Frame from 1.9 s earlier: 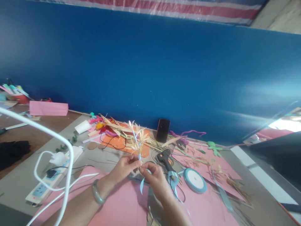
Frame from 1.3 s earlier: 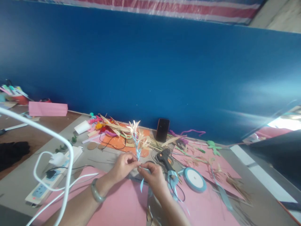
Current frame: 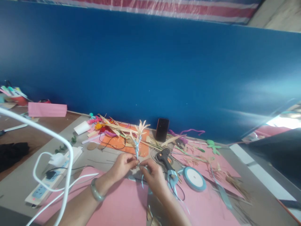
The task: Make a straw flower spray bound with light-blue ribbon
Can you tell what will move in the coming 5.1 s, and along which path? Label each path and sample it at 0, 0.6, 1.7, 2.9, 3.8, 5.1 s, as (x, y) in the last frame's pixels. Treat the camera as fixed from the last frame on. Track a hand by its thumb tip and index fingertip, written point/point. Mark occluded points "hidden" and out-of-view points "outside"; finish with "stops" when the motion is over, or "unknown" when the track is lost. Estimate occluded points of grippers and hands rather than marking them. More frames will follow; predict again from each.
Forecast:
straw flower spray bound with light-blue ribbon: (137, 144) (137, 144) (137, 145) (131, 138) (136, 143) (133, 143)
left hand: (140, 161)/(136, 167) (140, 161)/(137, 166) (142, 165)/(139, 165) (139, 160)/(134, 160) (139, 167)/(133, 158) (135, 167)/(133, 164)
right hand: (142, 166)/(140, 167) (142, 162)/(143, 171) (142, 160)/(146, 170) (136, 167)/(137, 170) (135, 166)/(136, 164) (142, 164)/(140, 163)

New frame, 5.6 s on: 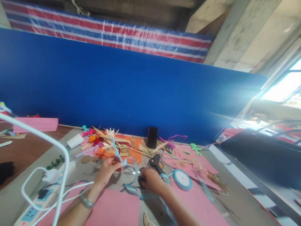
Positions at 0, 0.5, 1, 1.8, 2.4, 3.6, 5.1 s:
straw flower spray bound with light-blue ribbon: (115, 148) (114, 151) (113, 153) (113, 155) (112, 157) (114, 159) (114, 159)
black hot glue gun: (157, 164) (157, 164) (157, 164) (156, 164) (150, 174) (140, 174) (138, 175)
right hand: (146, 181)/(143, 180) (153, 187)/(150, 187) (185, 180)/(184, 181) (161, 169)/(160, 162) (152, 182)/(153, 185) (143, 182)/(151, 191) (143, 183)/(149, 190)

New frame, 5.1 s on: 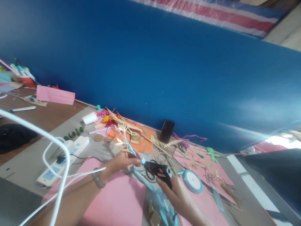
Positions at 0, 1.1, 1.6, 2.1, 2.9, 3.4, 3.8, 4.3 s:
black hot glue gun: (160, 172) (175, 172) stops
right hand: (157, 177)/(160, 184) (157, 175)/(159, 171) (143, 164)/(144, 165) stops

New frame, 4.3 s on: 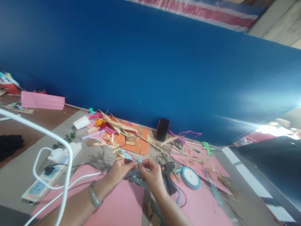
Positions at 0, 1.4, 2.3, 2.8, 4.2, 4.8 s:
left hand: (136, 163)/(136, 167) (138, 162)/(136, 165) (138, 167)/(135, 175) (138, 165)/(135, 173) (136, 163)/(135, 166) (138, 167)/(138, 166)
right hand: (141, 165)/(140, 167) (148, 170)/(150, 176) (138, 165)/(140, 171) (139, 162)/(140, 167) (135, 166)/(136, 172) (138, 167)/(141, 174)

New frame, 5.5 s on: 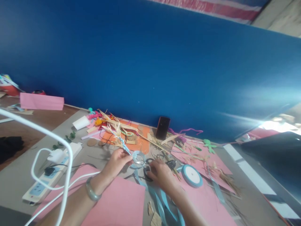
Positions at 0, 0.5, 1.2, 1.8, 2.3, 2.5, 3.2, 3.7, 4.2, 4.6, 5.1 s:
straw flower spray bound with light-blue ribbon: (122, 142) (119, 141) (117, 144) (118, 145) (122, 147) stops
black-handled scissors: (146, 168) (146, 166) (174, 177) (185, 171) (158, 184) (154, 184) (155, 185) (157, 184) (160, 184) stops
left hand: (134, 156)/(132, 155) (131, 151)/(128, 150) (134, 152)/(132, 154) (134, 154)/(131, 153) (138, 162)/(136, 160) (139, 163)/(137, 160) (138, 166)/(135, 162) (138, 166)/(136, 164) (141, 167)/(136, 165) (140, 166)/(135, 163) (140, 167)/(136, 167)
right hand: (151, 171)/(150, 170) (153, 169)/(148, 159) (188, 178)/(176, 172) (187, 178)/(188, 179) (162, 195)/(166, 192) (158, 194)/(163, 191) (154, 193)/(161, 188) (153, 193)/(161, 189) (152, 194)/(162, 189) (152, 194)/(164, 190) (151, 194)/(165, 192)

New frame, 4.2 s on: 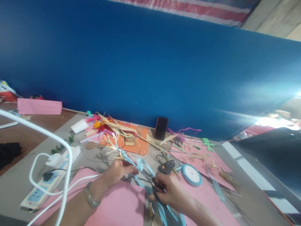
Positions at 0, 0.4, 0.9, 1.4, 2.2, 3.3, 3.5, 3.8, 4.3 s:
left hand: (139, 168)/(135, 166) (138, 168)/(133, 164) (138, 168)/(135, 168) (138, 168)/(134, 165) (140, 171)/(133, 168) (140, 173)/(134, 169) stops
right hand: (151, 195)/(161, 189) (151, 195)/(164, 191) (150, 195)/(164, 192) (151, 195)/(160, 189) (153, 198)/(162, 192) (147, 199)/(157, 189) (146, 199)/(156, 189) (145, 199)/(156, 189) (147, 189)/(157, 188)

